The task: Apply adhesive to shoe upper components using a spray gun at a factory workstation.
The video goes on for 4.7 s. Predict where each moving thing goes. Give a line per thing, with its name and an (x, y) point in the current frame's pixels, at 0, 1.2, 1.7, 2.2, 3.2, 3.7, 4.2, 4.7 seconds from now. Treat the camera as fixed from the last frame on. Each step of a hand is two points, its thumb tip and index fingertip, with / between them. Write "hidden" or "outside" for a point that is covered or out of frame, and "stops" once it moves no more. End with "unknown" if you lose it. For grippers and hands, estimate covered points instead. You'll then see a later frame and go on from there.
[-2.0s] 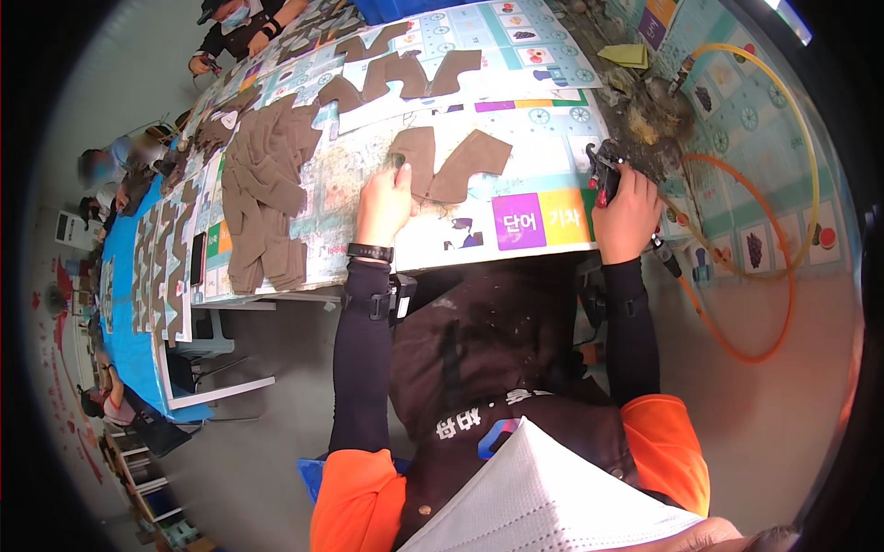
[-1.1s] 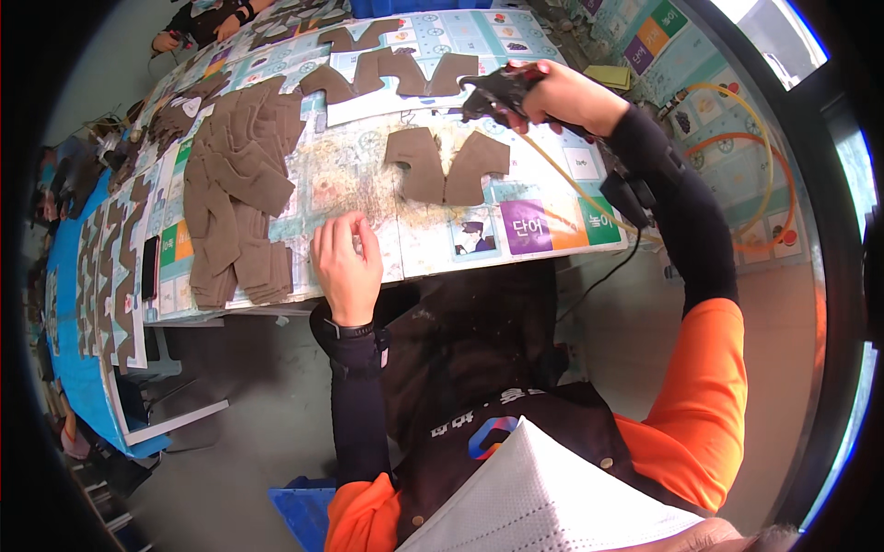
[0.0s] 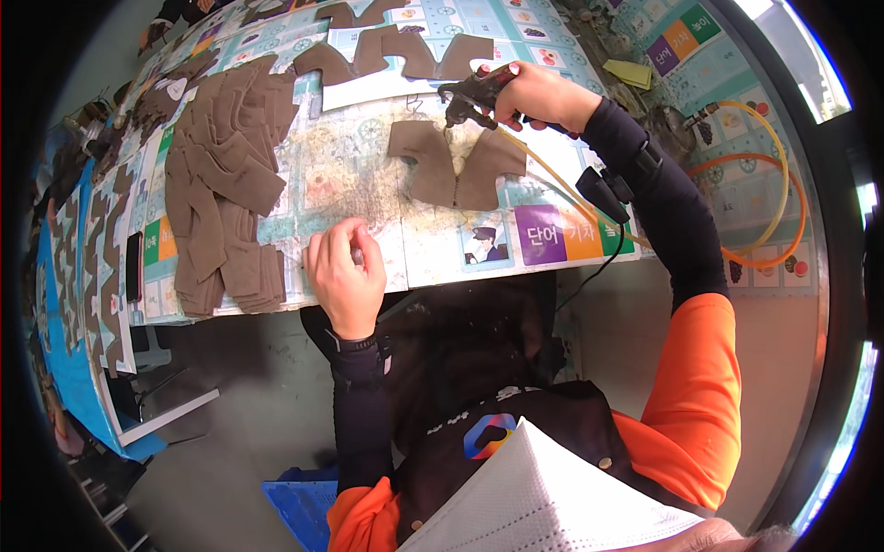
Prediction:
black and red spray gun: (478, 94) (492, 142) (499, 178) (513, 171) (541, 135) (555, 123) (618, 177) (617, 191)
brown V-shaped shoe upper: (454, 168) (454, 168) (454, 168) (454, 168) (454, 168) (454, 168) (454, 168) (570, 45)
left hand: (361, 229)/(362, 224) (358, 227)/(359, 223) (359, 229)/(360, 223) (358, 228)/(359, 222) (358, 226)/(357, 221) (358, 227)/(357, 222) (397, 198)/(388, 194) (578, 38)/(558, 37)
right hand: (505, 116)/(513, 118) (526, 166)/(515, 156) (530, 203)/(506, 167) (542, 189)/(518, 159) (563, 165)/(564, 161) (583, 169)/(576, 161) (625, 202)/(628, 169) (622, 215)/(634, 189)

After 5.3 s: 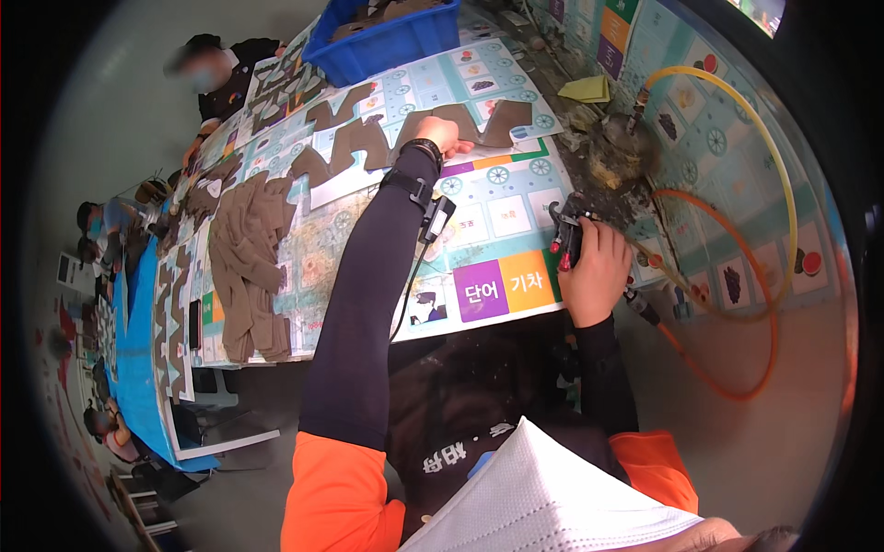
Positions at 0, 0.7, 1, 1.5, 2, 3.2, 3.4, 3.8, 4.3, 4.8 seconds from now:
black and red spray gun: (569, 229) (569, 229) (572, 226) (571, 229) (572, 227) (573, 227) (573, 226) (574, 226) (534, 209) (405, 179)
brown V-shaped shoe upper: hidden hidden (249, 261) (260, 272) (405, 200) (404, 237) (412, 248) (401, 242) (392, 246) (392, 246)
left hand: (448, 130)/(456, 136) (444, 190)/(439, 175) (243, 256)/(228, 242) (251, 287)/(236, 287) (359, 205)/(365, 211) (380, 242)/(376, 247) (384, 251)/(381, 257) (375, 246)/(375, 255) (333, 275)/(326, 274) (333, 292)/(330, 292)
right hand: (576, 253)/(585, 220) (574, 243)/(587, 216) (574, 244)/(584, 217) (574, 244)/(587, 216) (581, 254)/(588, 218) (582, 255)/(588, 217) (582, 256)/(588, 218) (582, 256)/(590, 217) (544, 238)/(540, 205) (423, 196)/(429, 196)

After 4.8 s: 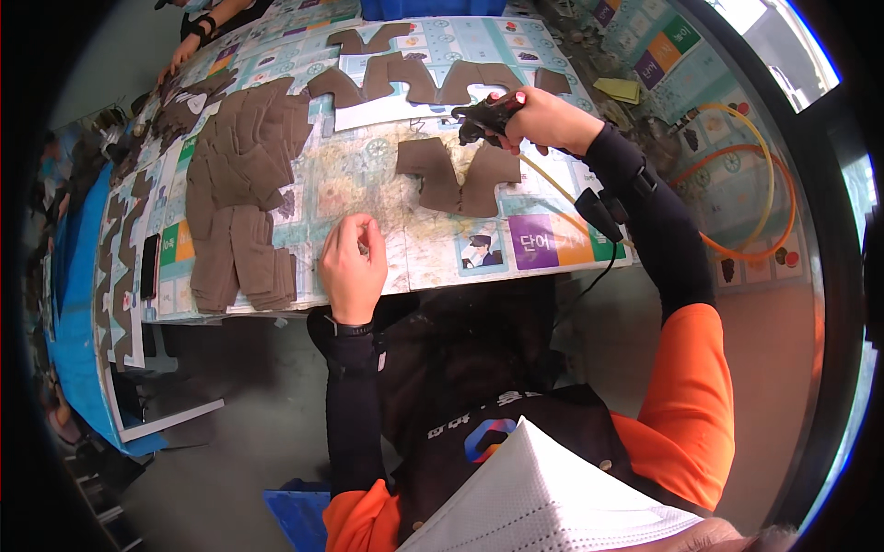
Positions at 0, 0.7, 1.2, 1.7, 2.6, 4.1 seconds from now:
black and red spray gun: (490, 116) (474, 118) (479, 122) (484, 134) (495, 168) (530, 138)
right hand: (509, 137)/(508, 138) (495, 135)/(497, 136) (503, 141)/(510, 143) (518, 160)/(517, 160) (527, 191)/(519, 183) (548, 162)/(550, 164)

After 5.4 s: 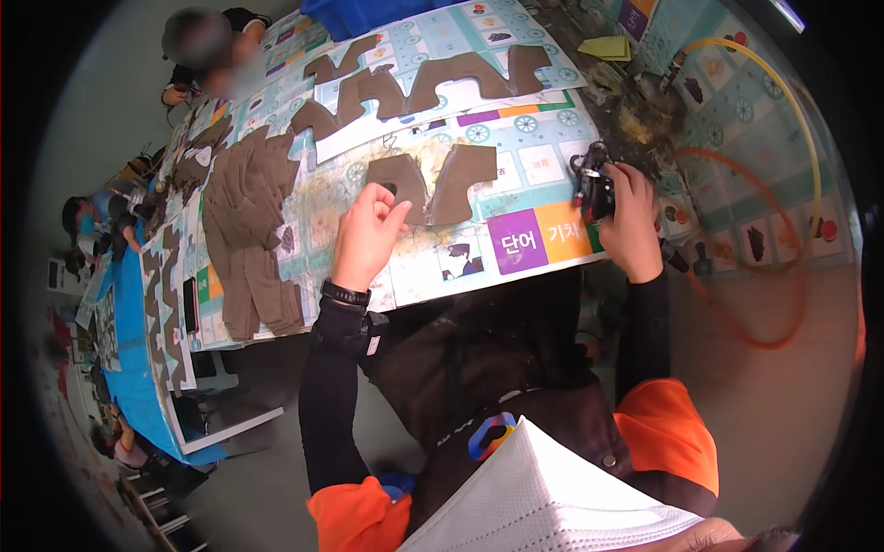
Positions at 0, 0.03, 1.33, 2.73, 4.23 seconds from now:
brown V-shaped shoe upper: (431, 188) (431, 185) (409, 47) stops
brown V-shaped shoe upper: hidden hidden hidden (248, 283) (410, 177)
left hand: (405, 201)/(394, 207) (406, 198)/(395, 203) (385, 54)/(381, 63) (234, 266)/(213, 258) (366, 190)/(341, 176)
right hand: (617, 207)/(614, 165) (617, 208)/(614, 164) (570, 220)/(569, 213) (568, 218)/(563, 218) (493, 172)/(486, 153)

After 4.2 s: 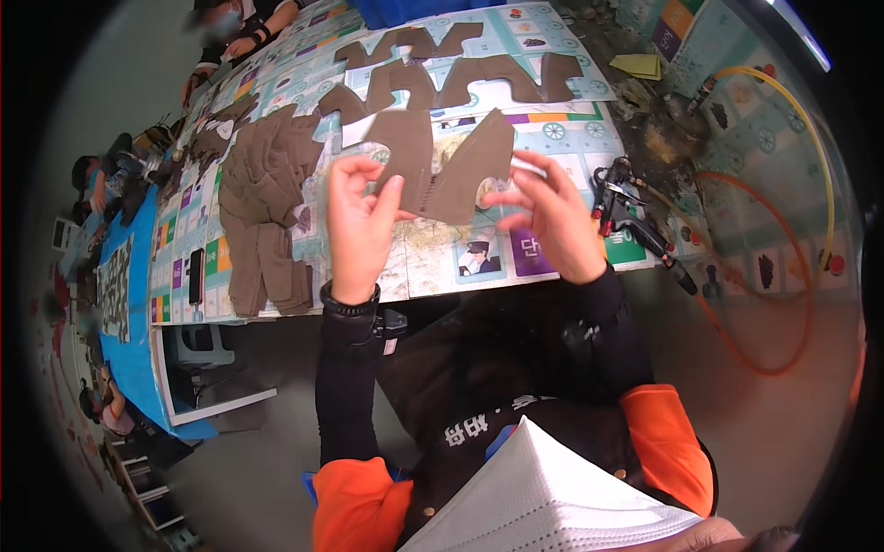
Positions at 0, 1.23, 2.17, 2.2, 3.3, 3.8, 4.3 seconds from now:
black and red spray gun: (616, 196) (616, 194) (462, 118) (463, 118) (459, 118) (465, 131) (473, 146)
brown V-shaped shoe upper: (439, 168) (449, 187) stops
left hand: (395, 176)/(371, 160) (390, 238)/(394, 226) (375, 239)/(379, 230) stops
right hand: (522, 173)/(515, 154) (639, 237)/(635, 186) (477, 132)/(478, 134) (477, 134)/(477, 136) (477, 131)/(490, 137) (488, 149)/(497, 151) (510, 171)/(512, 172)

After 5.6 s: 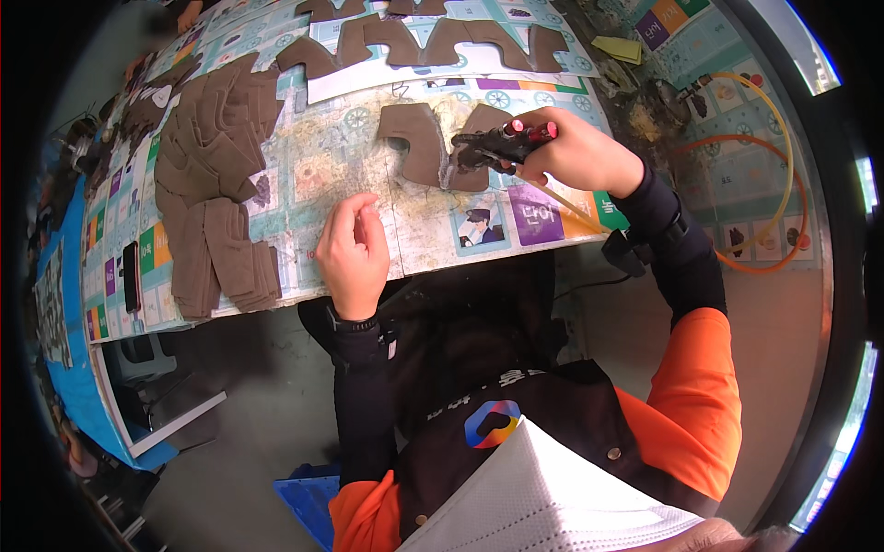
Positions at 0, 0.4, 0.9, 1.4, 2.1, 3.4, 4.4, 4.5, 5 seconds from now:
black and red spray gun: (499, 146) (514, 129) (530, 107) (548, 94) (612, 168) stops
brown V-shaped shoe upper: (530, 52) (530, 52) (530, 52) (530, 52) (530, 52) (530, 52) (589, 46) (599, 51) hidden
brown V-shaped shoe upper: (418, 7) (418, 7) (418, 7) (418, 7) (418, 7) (418, 7) outside outside hidden
brown V-shaped shoe upper: (437, 152) (437, 152) (437, 152) (437, 152) (462, 146) outside outside outside hidden
printed poster board: (439, 32) (439, 32) (439, 32) (439, 32) (439, 32) (439, 32) (439, 16) (441, 13) outside
left hand: (366, 207)/(369, 197) (366, 209)/(370, 199) (367, 210)/(370, 200) (365, 209)/(369, 199) (423, 153)/(400, 152) (307, 36)/(289, 57) (337, 64)/(341, 51) (338, 69)/(344, 52) (157, 154)/(163, 123)
right hand: (532, 177)/(512, 146) (544, 152)/(531, 145) (553, 139)/(541, 110) (571, 123)/(560, 104) (631, 196)/(633, 157) unknown

